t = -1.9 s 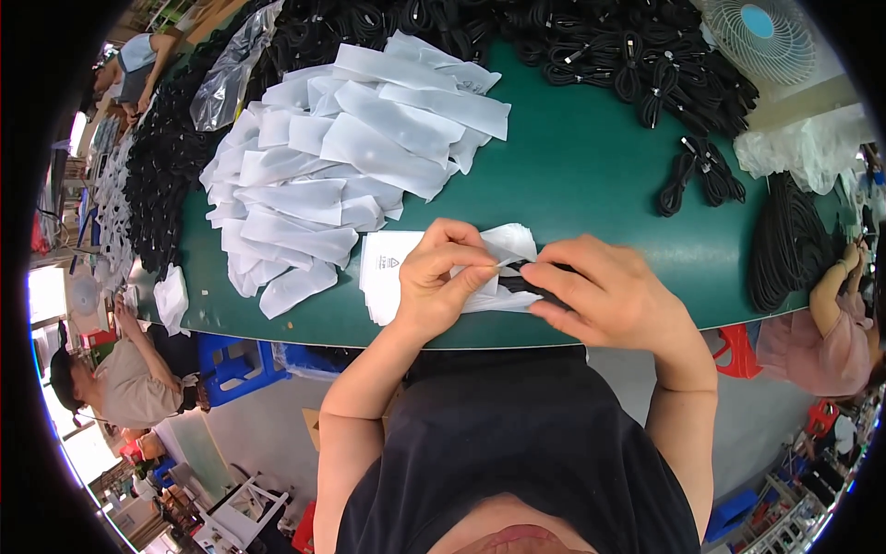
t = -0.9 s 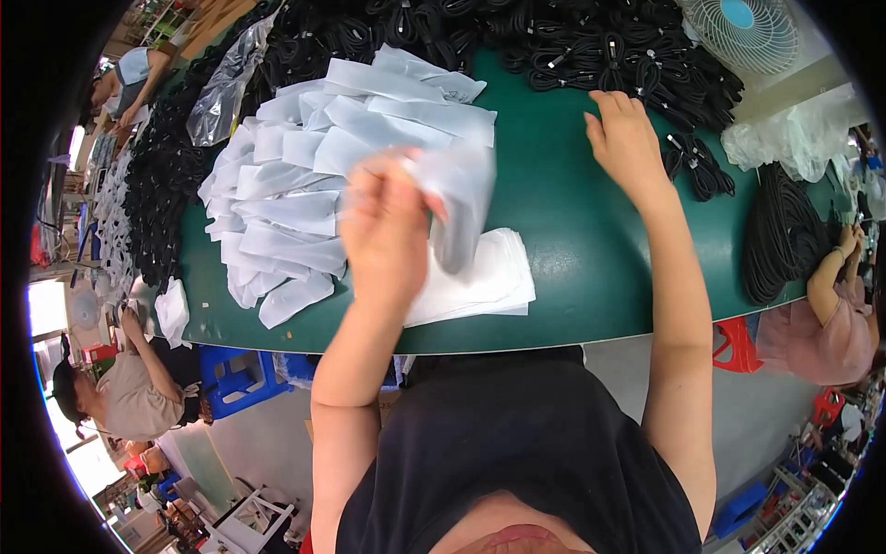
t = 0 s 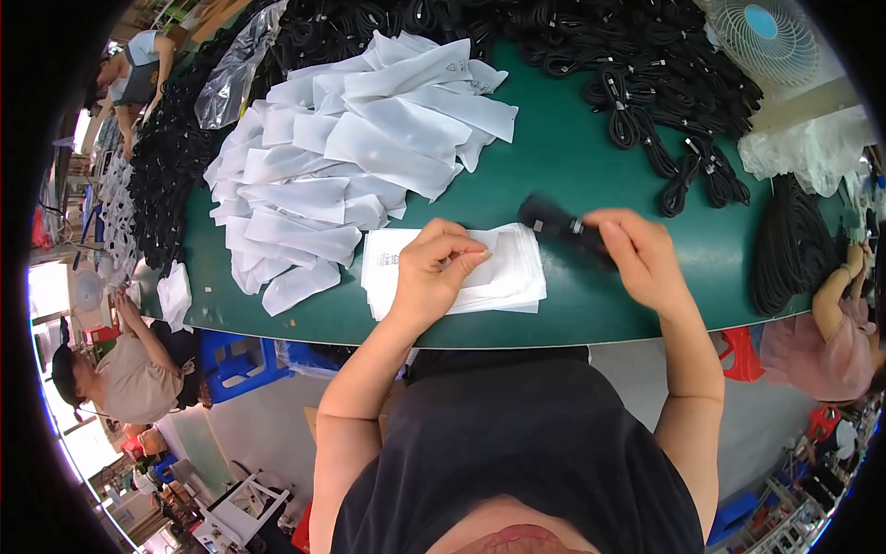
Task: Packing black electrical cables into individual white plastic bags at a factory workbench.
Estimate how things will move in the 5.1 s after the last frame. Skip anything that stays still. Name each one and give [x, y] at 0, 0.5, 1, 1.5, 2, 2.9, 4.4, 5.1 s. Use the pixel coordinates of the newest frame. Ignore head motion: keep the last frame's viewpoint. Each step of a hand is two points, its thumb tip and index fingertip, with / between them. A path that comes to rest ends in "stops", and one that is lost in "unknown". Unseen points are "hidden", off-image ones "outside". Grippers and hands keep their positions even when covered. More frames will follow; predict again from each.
coiled black cable: [570, 231] [550, 277] [539, 263] hidden hidden hidden hidden hidden
white plastic bag: [464, 266] [449, 266] [503, 276] [365, 130] [359, 112] stops
coiled black cable: [619, 111] [619, 111] [619, 111] [620, 111] [588, 180] [522, 306] hidden hidden
white plastic bag: hidden hidden hidden [459, 272] [466, 264] [513, 300] [341, 55] [341, 55]
coiled black cable: hidden hidden hidden hidden hidden hidden [595, 252] [555, 277]
white plastic bag: hidden hidden hidden hidden hidden [395, 278] [463, 267] [459, 271]
left hand: [484, 259]/[482, 251] [498, 265]/[494, 256] [502, 249]/[497, 244] [297, 132]/[293, 126] [485, 262]/[483, 254] [530, 277]/[521, 270] [490, 258]/[488, 253] [489, 261]/[486, 255]
right hand: [598, 228]/[588, 220] [565, 254]/[558, 258] [534, 295]/[543, 233] [615, 134]/[636, 111] [614, 206]/[612, 168] [549, 347]/[561, 271] [623, 275]/[625, 243] [573, 296]/[571, 264]

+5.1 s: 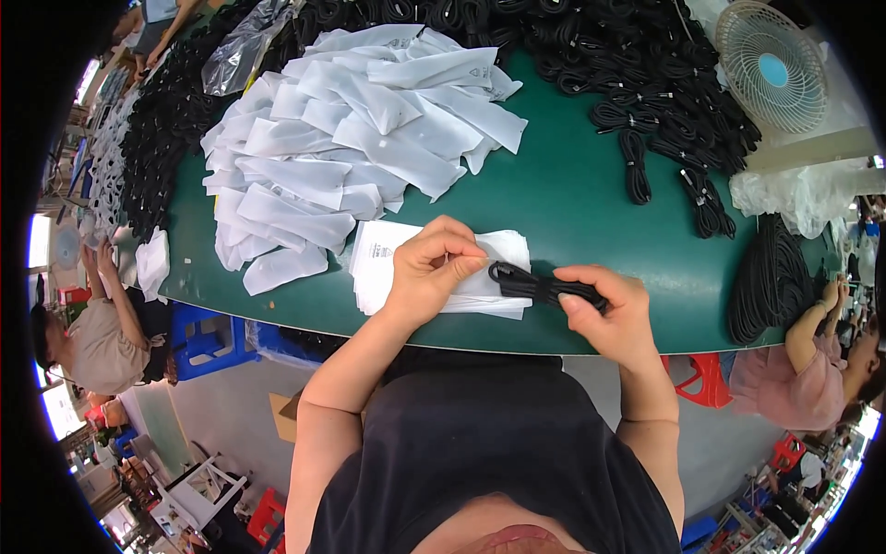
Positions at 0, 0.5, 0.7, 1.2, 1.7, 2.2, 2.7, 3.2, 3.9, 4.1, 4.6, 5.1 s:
white plastic bag: [450, 270] [465, 269] [488, 208] [448, 96] [455, 39] stops
coiled black cable: [634, 166] [634, 166] [634, 166] [637, 158] [580, 185] [550, 274] [569, 311] [553, 309] hidden hidden hidden hidden
white plastic bag: hidden hidden hidden [458, 272] [450, 267] [460, 267] [495, 280] [516, 242] [462, 76] stops
coiled black cable: hidden hidden hidden hidden [627, 118] [627, 118] [627, 118] [627, 118] [615, 128] [592, 153] [561, 261] [535, 270]
left hand: [482, 264]/[480, 258] [493, 270]/[490, 264] [502, 267]/[496, 261] [380, 88]/[385, 80] [484, 262]/[486, 255] [483, 249]/[482, 247] [520, 266]/[515, 258] [525, 273]/[519, 265] [368, 112]/[372, 102] [475, 231]/[477, 214] [487, 279]/[487, 257] [480, 263]/[479, 260]
right hand: [560, 307]/[563, 276] [532, 309]/[539, 287] [517, 305]/[532, 272] [620, 182]/[648, 164] [594, 210]/[597, 181] [577, 299]/[566, 281] [560, 350]/[559, 353] [548, 350]/[532, 347] [620, 144]/[622, 120] [594, 166]/[601, 147] [559, 275]/[565, 245] [549, 288]/[549, 261]

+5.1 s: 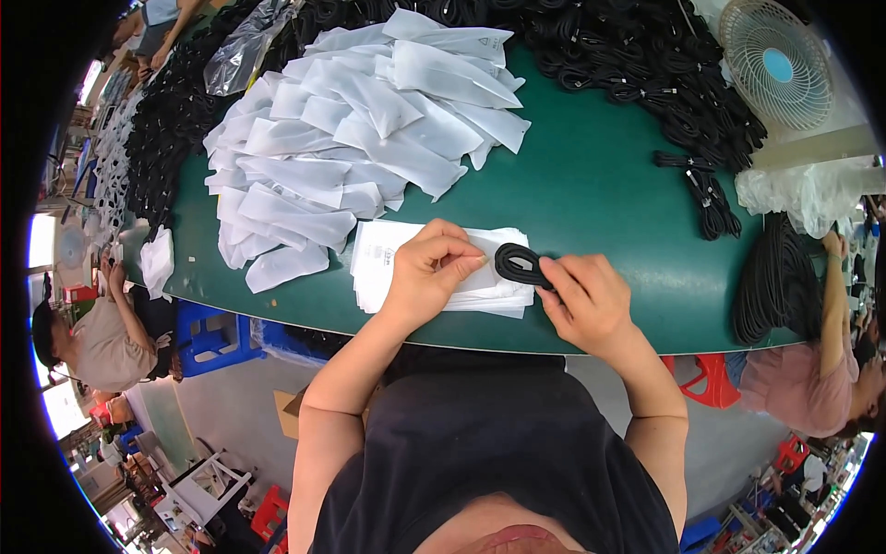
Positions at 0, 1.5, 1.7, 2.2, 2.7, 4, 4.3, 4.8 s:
coiled black cable: [532, 269] [513, 324] hidden hidden hidden hidden hidden hidden
white plastic bag: [454, 266] [513, 324] [479, 203] [414, 95] stops
coiled black cable: hidden hidden hidden [601, 104] [543, 268] [528, 298] [538, 293] [555, 279]
white plastic bag: hidden [419, 266] [419, 266] [447, 266] [451, 263] [484, 281] [509, 286] [532, 275]
left hand: [478, 262]/[477, 258] [513, 284]/[505, 281] [420, 167]/[428, 159] [484, 265]/[486, 255] [478, 262]/[476, 256] [502, 286]/[496, 281] [522, 290]/[518, 281] [540, 266]/[535, 260]
right hand: [549, 286]/[547, 259] [529, 346]/[560, 247] [629, 129]/[632, 100] [604, 121]/[611, 104] [565, 282]/[563, 261] [529, 311]/[551, 280] [508, 342]/[540, 273] [584, 215]/[590, 180]

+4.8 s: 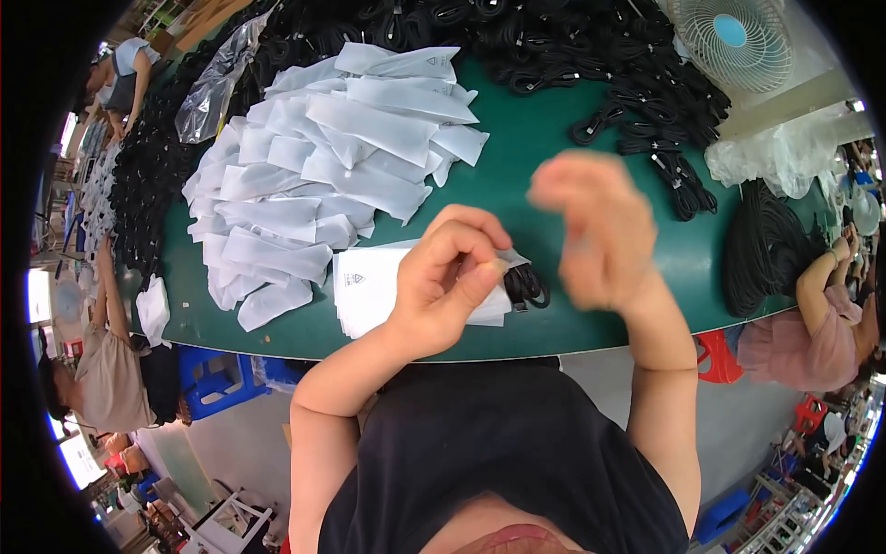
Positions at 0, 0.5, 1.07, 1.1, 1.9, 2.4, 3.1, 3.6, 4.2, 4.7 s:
coiled black cable: [523, 284] [537, 187] [511, 187] [511, 190] hidden hidden hidden hidden hidden hidden
white plastic bag: [494, 284] [486, 213] [482, 209] [480, 210] [372, 124] [372, 124] [372, 124] [372, 124] hidden hidden
coiled black cable: [595, 125] [593, 131] [543, 251] [541, 252] [566, 215] [527, 271] [502, 305] hidden hidden hidden
white plastic bag: hidden [442, 285] [442, 285] [442, 285] [442, 285] [436, 283] [443, 287] [497, 295] [373, 134] [373, 134]
coiled black cable: hidden hidden hidden hidden hidden hidden hidden hidden [542, 121] [539, 272]
white plastic bag: hidden hidden hidden hidden hidden hidden hidden [389, 291] [389, 291] [423, 287]
left hand: [506, 273]/[501, 268] [516, 181]/[506, 179] [483, 140]/[488, 149] [485, 143]/[489, 152] [409, 186]/[400, 167] [454, 278]/[454, 273] [461, 286]/[460, 280] [465, 270]/[463, 263] [406, 239]/[399, 222] [459, 279]/[456, 273]
right hand: [544, 218]/[545, 183] [614, 136]/[595, 111] [523, 223]/[530, 205] [524, 225]/[528, 209] [562, 235]/[564, 193] [538, 289]/[536, 254] [527, 309]/[504, 289] [532, 252]/[557, 180] [558, 133]/[554, 106] [557, 287]/[550, 267]

